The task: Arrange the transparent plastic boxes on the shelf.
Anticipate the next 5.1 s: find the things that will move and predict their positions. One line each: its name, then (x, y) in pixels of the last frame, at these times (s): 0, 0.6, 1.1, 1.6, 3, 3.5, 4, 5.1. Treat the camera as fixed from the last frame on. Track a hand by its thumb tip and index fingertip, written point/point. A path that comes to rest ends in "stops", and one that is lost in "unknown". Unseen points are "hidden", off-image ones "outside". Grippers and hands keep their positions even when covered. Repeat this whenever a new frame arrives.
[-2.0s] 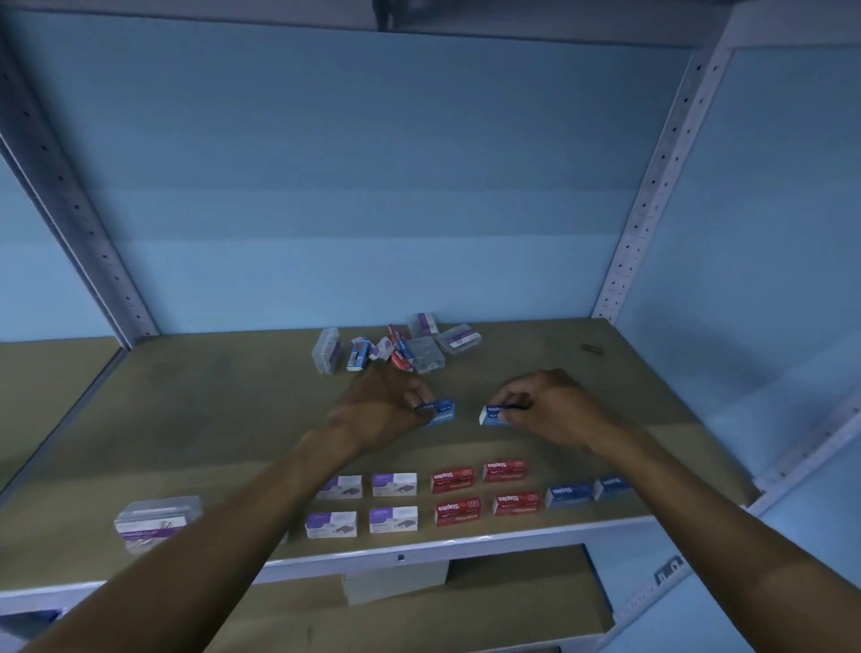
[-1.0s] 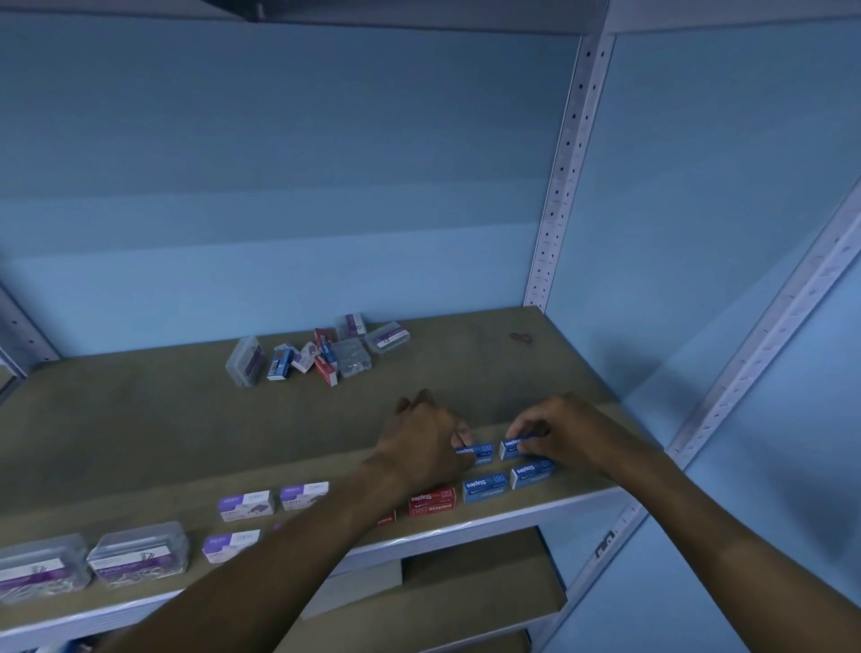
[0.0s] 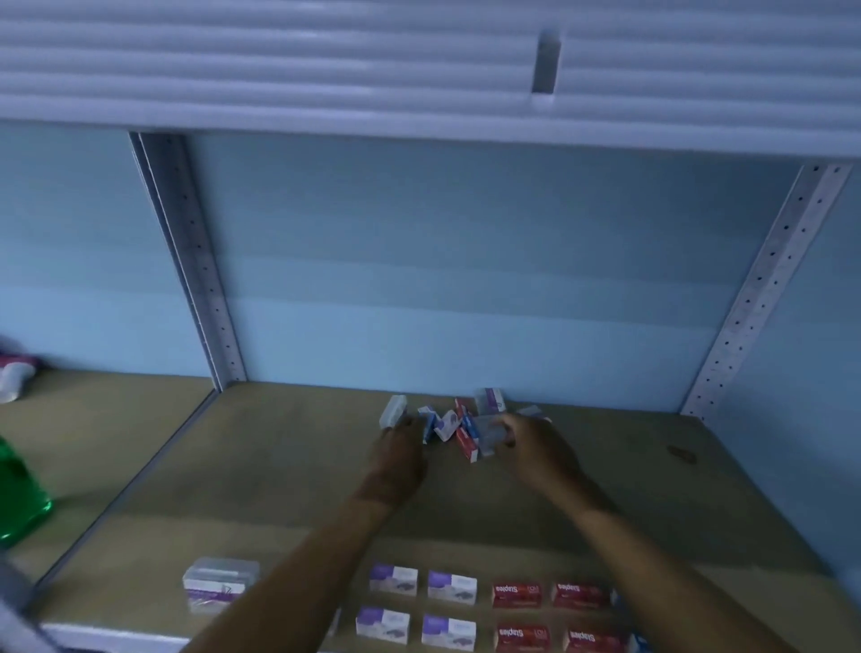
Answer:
blue staples box: (426, 424) (427, 418) (424, 428) (418, 509) (399, 504) (418, 490) (388, 506) (605, 536)
blue staples box: (470, 425) (470, 426) (481, 415) (503, 518) (501, 522) (501, 522) (500, 523) (690, 558)
left hand: (421, 454)/(427, 419) (419, 434)/(427, 414) (433, 444)/(417, 421) (429, 522)/(418, 481) (392, 510)/(393, 490) (416, 504)/(415, 490) (384, 515)/(390, 501) (597, 536)/(600, 523)
right hand: (503, 448)/(490, 428) (476, 427)/(467, 413) (496, 434)/(475, 405) (516, 523)/(483, 510) (508, 525)/(497, 510) (505, 525)/(496, 509) (504, 526)/(497, 513) (706, 562)/(690, 548)

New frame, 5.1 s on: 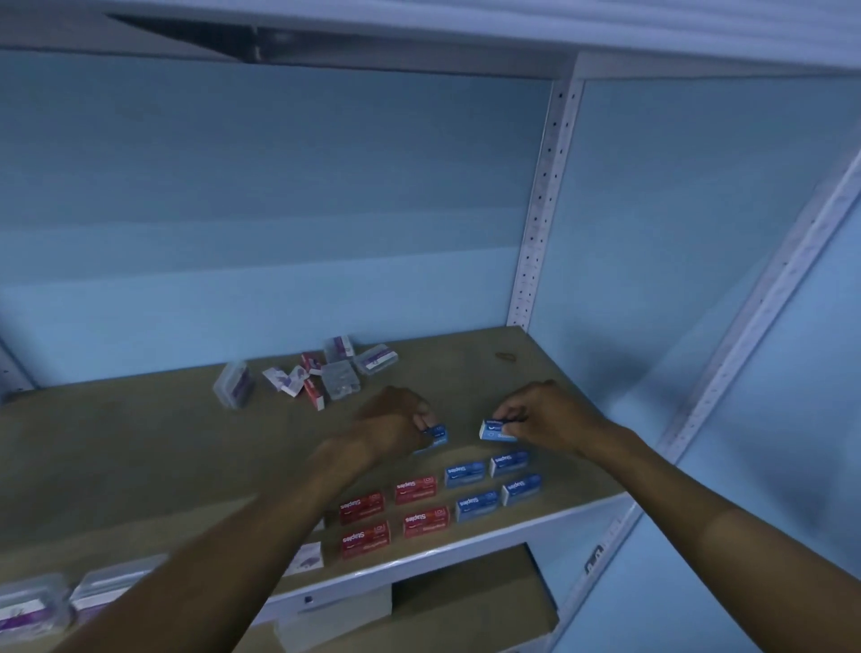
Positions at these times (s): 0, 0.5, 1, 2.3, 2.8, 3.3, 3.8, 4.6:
blue staples box: (435, 435) (447, 439) (457, 441) hidden hidden hidden hidden (448, 446)
clear plastic box with purple label: (233, 384) (233, 384) (233, 384) (251, 373) (248, 382) (265, 450) (250, 454) (57, 540)
clear plastic box with purple label: (339, 380) (339, 380) (339, 380) (343, 397) (361, 396) (361, 437) (350, 438) (153, 514)
left hand: (428, 437)/(431, 426) (441, 441)/(443, 430) (453, 444)/(451, 434) (250, 384)/(249, 374) (234, 386)/(229, 378) (236, 437)/(256, 424) (228, 459)/(238, 440) (20, 548)/(46, 523)
right hand: (509, 431)/(500, 424) (502, 434)/(492, 427) (497, 435)/(491, 423) (345, 420)/(349, 397) (354, 408)/(362, 392) (366, 420)/(351, 423) (349, 437)/(338, 427) (147, 514)/(143, 496)

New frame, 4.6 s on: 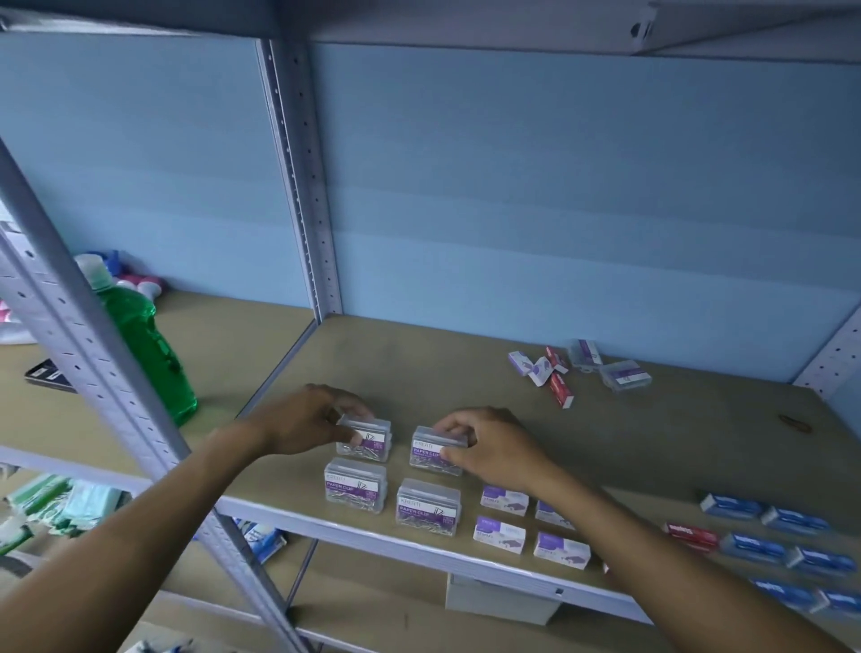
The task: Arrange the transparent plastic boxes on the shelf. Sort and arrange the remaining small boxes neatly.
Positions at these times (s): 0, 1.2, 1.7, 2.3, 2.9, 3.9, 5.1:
clear plastic box with purple label: (584, 354) (584, 354) (584, 354) (590, 376) (584, 382) (553, 424) (385, 387)
clear plastic box with purple label: (626, 376) (626, 376) (626, 376) (620, 376) (650, 414) (635, 451) (455, 401)
left hand: (358, 437)/(373, 425) (586, 396)/(568, 395) unknown
right hand: (442, 449)/(436, 432) (629, 402)/(637, 386) (625, 413)/(628, 385) (632, 407)/(628, 367) (641, 428)/(657, 398) (647, 462)/(620, 423) (466, 404)/(457, 389)

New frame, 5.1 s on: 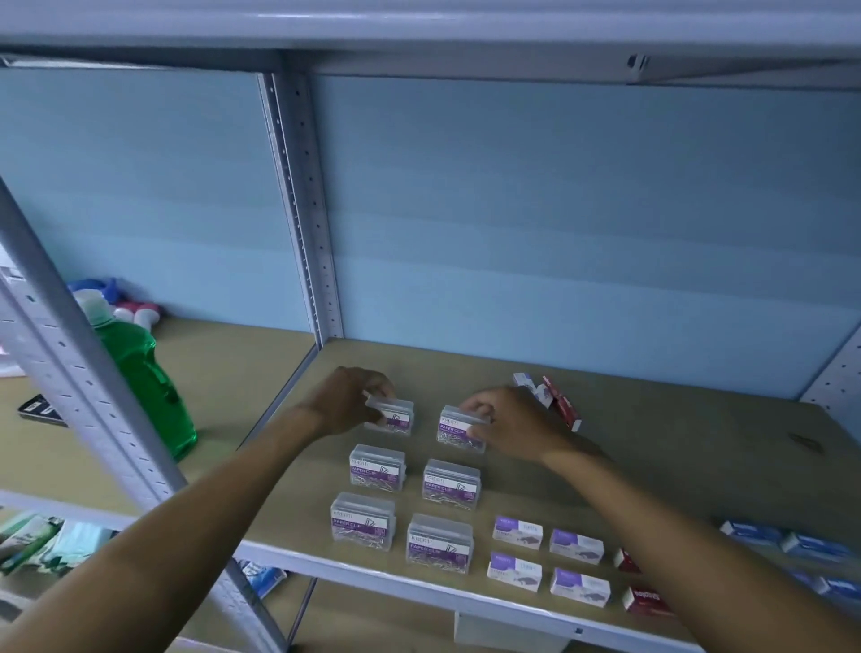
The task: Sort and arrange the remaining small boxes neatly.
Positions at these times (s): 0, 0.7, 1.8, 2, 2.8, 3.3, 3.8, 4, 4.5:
clear plastic box with purple label: (463, 428) (478, 438) stops
red staples box: (550, 386) hidden (554, 396) (556, 395) (579, 462) (572, 481) (576, 481) (575, 482) (603, 496)
red staples box: (568, 412) hidden (573, 412) (580, 415) (635, 481) (635, 496) (664, 489) (643, 500) (663, 513)
left hand: (378, 421)/(387, 406) (415, 410)/(422, 392) (541, 401)/(546, 397) (547, 392)/(556, 394) (574, 452)/(581, 447) (541, 469)/(564, 466) (574, 486)/(577, 473) (576, 480)/(577, 471) (605, 493)/(600, 487)
right hand: (473, 431)/(464, 416) (510, 412)/(502, 396) (572, 413)/(581, 427) (590, 416)/(588, 430) (650, 487)/(648, 474) (654, 515)/(647, 478) (668, 493)/(639, 461) (646, 506)/(615, 457) (669, 515)/(658, 505)

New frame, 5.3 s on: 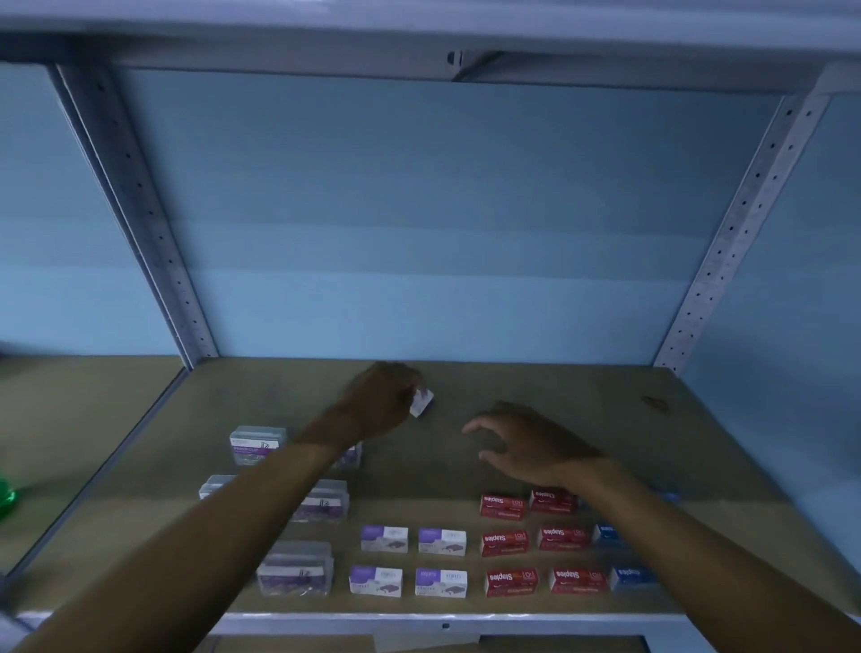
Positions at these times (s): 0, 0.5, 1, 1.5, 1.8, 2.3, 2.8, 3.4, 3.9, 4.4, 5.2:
blue staples box: (632, 578) (632, 578) (632, 578) (632, 578) (632, 578) (632, 578) (632, 578) (632, 578) (632, 578) (632, 578) (652, 577)
small purple and white box: (408, 385) (408, 384) (404, 388) (409, 409) (410, 415) (409, 429) (407, 451) (392, 494) (395, 505) (471, 521) (471, 521)
small purple and white box: (421, 401) (411, 407) (424, 403) (447, 405) (446, 410) (463, 430) (470, 449) (444, 491) (446, 504) (451, 504) (458, 505)
left hand: (415, 391)/(416, 400) (384, 401)/(399, 386) (403, 424)/(401, 381) (404, 417)/(408, 389) (412, 423)/(411, 403) (394, 437)/(406, 425) (399, 455)/(406, 441) (397, 482)/(399, 471) (398, 495)/(401, 479) (494, 499)/(497, 473) (650, 570)/(635, 553)
right hand: (480, 452)/(466, 428) (434, 429)/(402, 394) (447, 417)/(426, 405) (472, 409)/(445, 393) (451, 425)/(438, 403) (465, 442)/(463, 430) (477, 448)/(473, 445) (446, 488)/(445, 482) (448, 501)/(446, 495) (574, 472)/(557, 462) (696, 583)/(675, 561)

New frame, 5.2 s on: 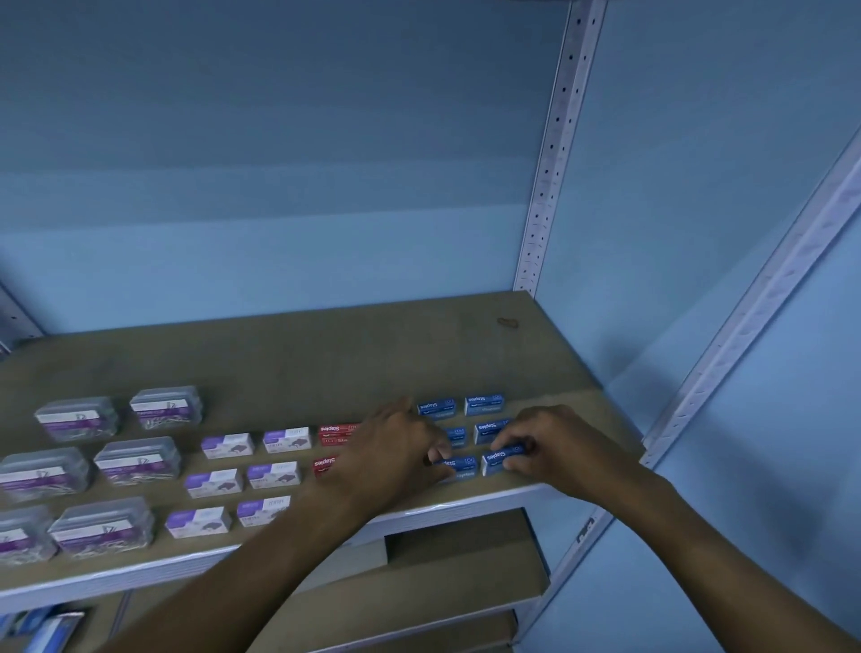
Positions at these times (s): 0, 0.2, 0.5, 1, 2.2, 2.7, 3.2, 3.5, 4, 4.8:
blue staples box: (455, 436) (455, 436) (455, 436) (450, 436) (459, 455) (460, 455) (460, 455) (460, 455) (464, 454) hidden
blue staples box: (491, 431) (491, 431) (491, 431) (491, 429) (501, 450) (500, 449) (500, 449) (500, 449) (501, 449) hidden
blue staples box: (435, 408) (435, 408) (435, 408) (435, 408) (435, 408) (442, 407) (457, 431) (462, 443) (461, 445) hidden
blue staples box: (484, 403) (484, 403) (484, 403) (484, 403) (484, 403) (482, 404) (493, 427) (493, 441) (499, 439) hidden
left hand: (456, 461)/(449, 450) (461, 460)/(459, 447) (465, 464)/(459, 450) (452, 430)/(445, 409) (468, 464)/(464, 444) (439, 402)/(435, 388) (452, 425)/(450, 421) (458, 438)/(457, 436) (475, 463)/(462, 432) (345, 452)/(350, 431)
right hand: (505, 466)/(490, 452) (503, 465)/(491, 451) (503, 463)/(490, 450) (500, 426)/(491, 409) (499, 470)/(487, 449) (488, 403)/(472, 385) (495, 423)/(482, 417) (497, 429)/(482, 433) (502, 476)/(486, 444) (394, 442)/(381, 426)

